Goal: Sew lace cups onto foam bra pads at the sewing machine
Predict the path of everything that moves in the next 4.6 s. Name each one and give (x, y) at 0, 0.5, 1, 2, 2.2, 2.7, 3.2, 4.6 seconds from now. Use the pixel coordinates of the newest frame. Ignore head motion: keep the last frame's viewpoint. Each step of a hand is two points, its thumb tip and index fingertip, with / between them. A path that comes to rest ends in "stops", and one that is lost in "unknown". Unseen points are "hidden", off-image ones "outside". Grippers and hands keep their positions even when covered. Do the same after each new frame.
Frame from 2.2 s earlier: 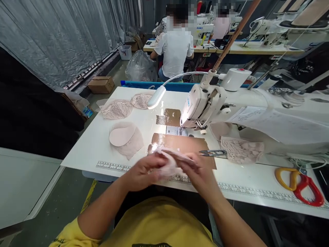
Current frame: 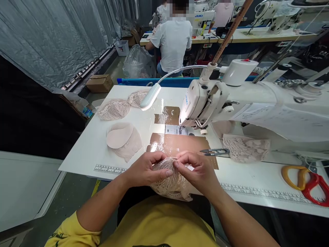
pink lace cup with foam pad: (171, 178) (174, 174) (135, 131) (166, 138) (166, 135) (165, 134) (167, 152) (167, 156)
left hand: (172, 172)/(170, 168) (175, 158)/(173, 164) (132, 117)/(129, 121) (182, 139)/(182, 139) (180, 136)/(181, 135) (176, 134)/(179, 130) (168, 150)/(180, 152) (163, 133)/(167, 129)
right hand: (175, 162)/(179, 170) (177, 158)/(183, 162) (199, 154)/(194, 151) (190, 143)/(180, 138) (191, 144)/(180, 136) (191, 145)/(180, 138) (190, 146)/(178, 142) (187, 152)/(182, 154)

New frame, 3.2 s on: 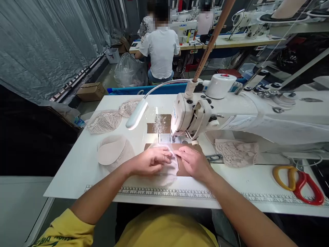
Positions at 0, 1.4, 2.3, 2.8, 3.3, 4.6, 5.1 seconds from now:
pink lace cup with foam pad: (161, 165) (162, 169) (161, 161) (158, 156) stops
left hand: (162, 163)/(174, 164) (156, 146)/(159, 141) (166, 153)/(174, 141) (168, 156)/(168, 153) (165, 153)/(164, 156) (166, 160)/(175, 155) (166, 160)/(173, 154)
right hand: (184, 155)/(172, 152) (182, 162)/(177, 164) (182, 151)/(175, 146) (187, 153)/(178, 150) (185, 165)/(176, 163) stops

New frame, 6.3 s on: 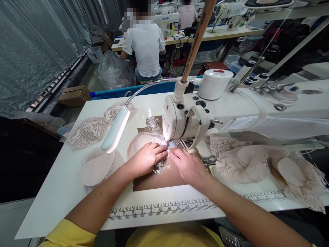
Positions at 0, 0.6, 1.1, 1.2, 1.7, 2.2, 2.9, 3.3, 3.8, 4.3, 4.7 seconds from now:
pink lace cup with foam pad: (148, 148) (146, 144) (152, 164) (153, 165) (154, 166) (153, 162) (153, 154) (151, 149) stops
left hand: (160, 158)/(168, 153) (158, 148)/(167, 144) (160, 154)/(159, 150) (162, 156)/(162, 152) (163, 160)/(169, 149) (162, 158)/(169, 150) (164, 157)/(169, 151) (163, 153)/(167, 146) (165, 162)/(169, 155) (164, 155)/(159, 160) (161, 152)/(158, 158)
right hand: (180, 159)/(170, 154) (179, 156)/(168, 149) (178, 155)/(169, 150) (178, 156)/(169, 151) (178, 156)/(169, 153) (178, 156)/(168, 149) (176, 156)/(167, 150) (176, 155)/(166, 149) (177, 155)/(169, 149) (176, 160)/(168, 159) (176, 159)/(167, 157)

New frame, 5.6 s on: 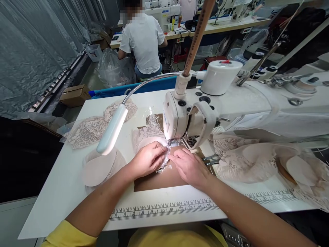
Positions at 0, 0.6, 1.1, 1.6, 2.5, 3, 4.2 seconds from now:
pink lace cup with foam pad: (151, 146) (150, 147) (149, 146) (149, 146) (150, 146) (149, 145) (140, 135)
left hand: (165, 156)/(168, 152) (168, 157)/(169, 152) (168, 156)/(171, 151) (167, 159)/(168, 158) (168, 161)/(171, 156) (166, 160)/(171, 154) (153, 141)/(154, 133)
right hand: (176, 160)/(168, 157) (178, 160)/(169, 157) (178, 157)/(169, 151) (178, 156)/(169, 152) (179, 153)/(172, 148) (179, 157)/(170, 152) (177, 155)/(169, 150)

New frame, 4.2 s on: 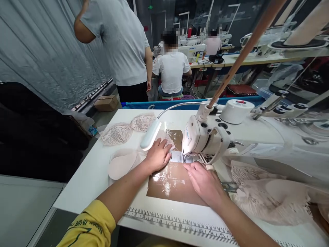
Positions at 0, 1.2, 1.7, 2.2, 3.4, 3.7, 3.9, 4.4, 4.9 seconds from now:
pink lace cup with foam pad: (125, 166) (172, 195) (173, 190) (174, 187) (169, 172) stops
left hand: (170, 153)/(172, 146) (178, 178)/(177, 172) (175, 166)/(176, 166) (182, 177)/(182, 173) (176, 168)/(182, 161) (181, 174)/(185, 168) (181, 174)/(184, 169) (179, 171)/(184, 166) (178, 170)/(186, 167)
right hand: (192, 171)/(184, 165) (188, 185)/(186, 186) (186, 178)/(185, 178) (187, 177)/(187, 176) (191, 170)/(187, 163) (194, 170)/(187, 167) (194, 174)/(185, 171) stops

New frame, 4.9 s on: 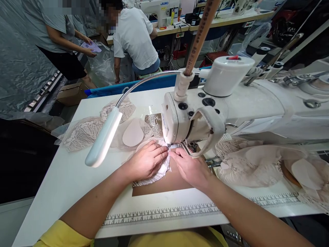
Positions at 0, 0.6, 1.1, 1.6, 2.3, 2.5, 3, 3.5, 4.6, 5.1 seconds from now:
pink lace cup with foam pad: (151, 163) (152, 158) (152, 151) (151, 149) (152, 150) (152, 150) (151, 150) (152, 148) (153, 159) (154, 161)
left hand: (163, 161)/(170, 154) (163, 158)/(169, 151) (163, 154)/(168, 146) (163, 162)/(169, 154) (166, 161)/(172, 153) (167, 162)/(171, 152) (167, 165)/(171, 153) (166, 159)/(171, 152) (161, 160)/(160, 154) (167, 167)/(170, 155)
right hand: (180, 159)/(170, 155) (180, 156)/(170, 150) (179, 155)/(171, 149) (179, 158)/(169, 153) (179, 157)/(171, 153) (180, 157)/(172, 154) (178, 167)/(170, 167) (180, 161)/(171, 159) (179, 157)/(170, 151) (177, 159)/(170, 156)

